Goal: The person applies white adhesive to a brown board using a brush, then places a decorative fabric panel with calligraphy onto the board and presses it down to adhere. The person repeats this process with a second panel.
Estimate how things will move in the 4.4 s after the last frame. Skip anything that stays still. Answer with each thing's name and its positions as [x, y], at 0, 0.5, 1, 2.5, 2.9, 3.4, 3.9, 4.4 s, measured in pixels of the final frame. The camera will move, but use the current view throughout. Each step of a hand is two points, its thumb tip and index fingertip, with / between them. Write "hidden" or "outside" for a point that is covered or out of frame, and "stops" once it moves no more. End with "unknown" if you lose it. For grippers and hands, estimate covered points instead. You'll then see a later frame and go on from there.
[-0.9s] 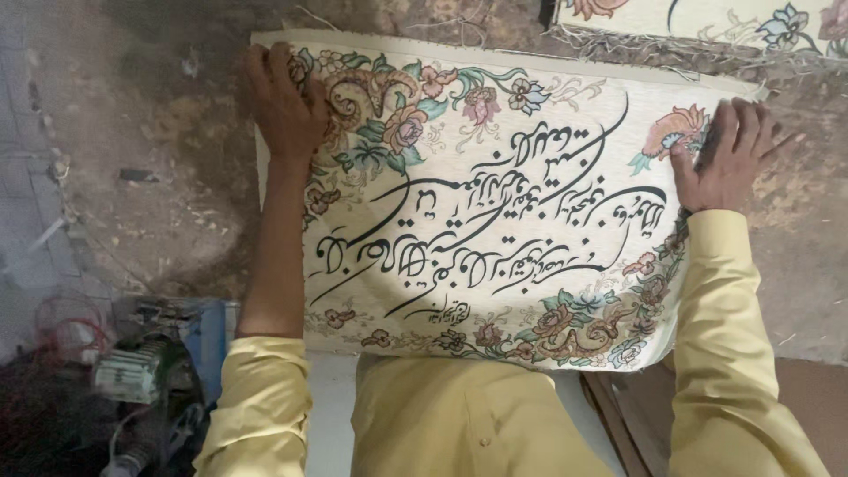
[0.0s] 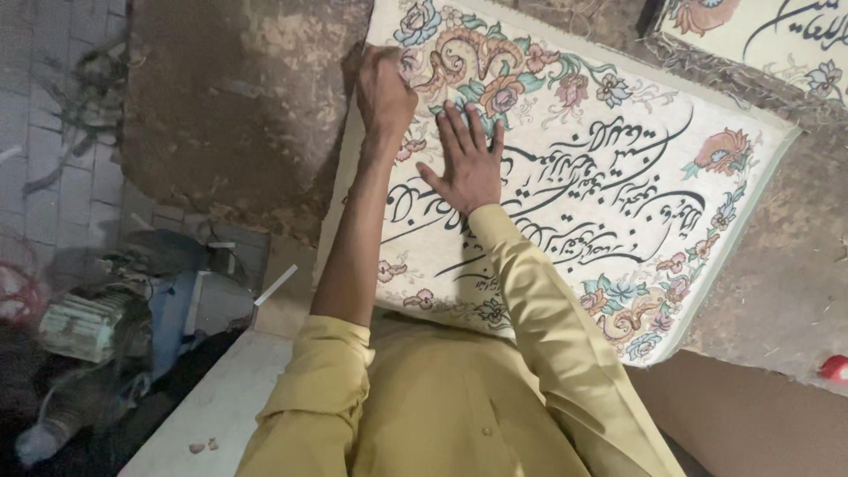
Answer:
floral fabric panel with calligraphy: [550, 186] [539, 188] [538, 189] [531, 189] [529, 190] [525, 196] [520, 195] [524, 187]
left hand: [401, 75]/[400, 44] [388, 139]/[388, 115] [387, 170]/[381, 144] [376, 225]/[367, 208] [371, 250]/[359, 234] [364, 264]/[355, 254] [362, 273]/[350, 271] [509, 290]/[501, 256]
right hand: [418, 166]/[443, 114] [427, 160]/[451, 106] [430, 157]/[455, 103] [437, 148]/[462, 94] [440, 145]/[462, 93] [441, 144]/[465, 91] [443, 141]/[467, 87] [543, 201]/[541, 171]

